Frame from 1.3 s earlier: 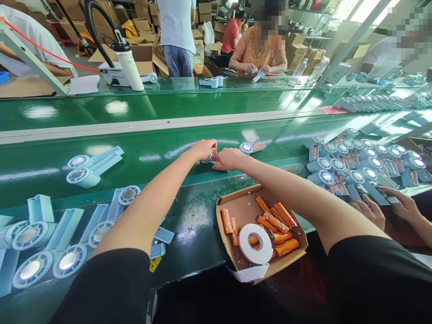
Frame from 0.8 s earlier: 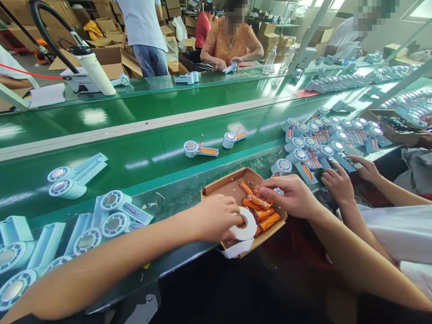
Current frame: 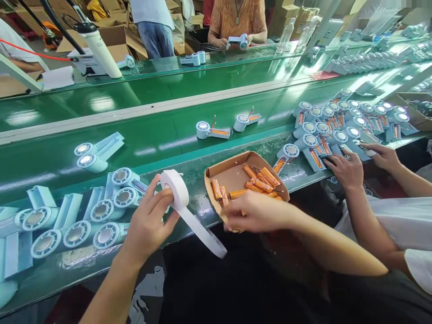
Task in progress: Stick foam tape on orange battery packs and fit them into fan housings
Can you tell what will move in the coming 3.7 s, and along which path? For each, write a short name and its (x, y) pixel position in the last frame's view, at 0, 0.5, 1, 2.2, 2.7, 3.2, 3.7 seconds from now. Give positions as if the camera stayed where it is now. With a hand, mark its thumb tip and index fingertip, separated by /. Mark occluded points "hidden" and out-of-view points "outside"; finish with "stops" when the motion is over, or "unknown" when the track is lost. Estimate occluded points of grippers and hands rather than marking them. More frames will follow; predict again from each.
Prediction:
white foam tape roll: (175, 189) (190, 198) (201, 197) (221, 201) (230, 188) stops
orange battery pack: hidden (234, 212) (250, 177) (253, 178) (299, 173) (298, 159) (207, 132)
light blue fan housing: (99, 158) (99, 158) (99, 158) (99, 158) (99, 158) (165, 140) (196, 135)
left hand: (175, 203)/(181, 199) (187, 211)/(192, 210) (197, 209)/(207, 204) (234, 214)/(235, 202) (143, 174)/(148, 173) (161, 149)/(166, 151) (196, 137)/(197, 138)
right hand: (224, 229)/(227, 229) (236, 213)/(232, 212) (254, 184)/(257, 185) (262, 173)/(263, 162) (287, 177)/(305, 157) (288, 153)/(297, 138) (207, 132)/(201, 128)

